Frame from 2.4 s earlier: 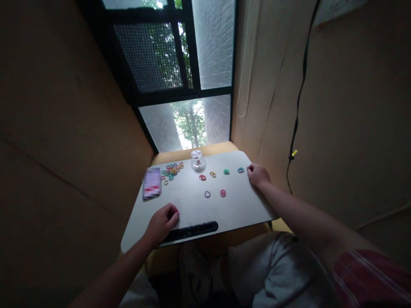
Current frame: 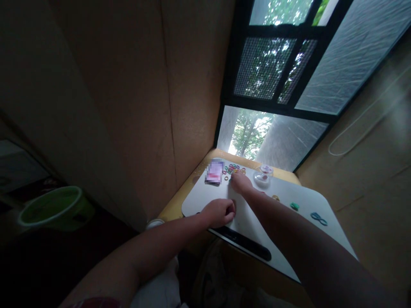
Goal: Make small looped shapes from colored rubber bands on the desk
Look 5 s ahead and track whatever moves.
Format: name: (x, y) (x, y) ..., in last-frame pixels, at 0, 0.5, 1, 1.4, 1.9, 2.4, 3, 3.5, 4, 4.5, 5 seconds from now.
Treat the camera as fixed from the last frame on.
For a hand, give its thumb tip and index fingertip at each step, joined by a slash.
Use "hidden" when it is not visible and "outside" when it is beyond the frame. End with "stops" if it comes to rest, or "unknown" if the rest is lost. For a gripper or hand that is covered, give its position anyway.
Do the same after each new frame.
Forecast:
purple rubber band: hidden (237, 175) (233, 211) (236, 210) (232, 214) (232, 213) (235, 215) stops
right hand: (234, 180)/(232, 179) (236, 174)/(237, 179) (234, 212)/(235, 220) (238, 209)/(235, 220) (236, 215)/(233, 220) (235, 217)/(234, 217) (236, 218)/(237, 219) (236, 218)/(236, 219) (235, 218)/(234, 215) (236, 219)/(236, 219) (235, 217)/(237, 220)

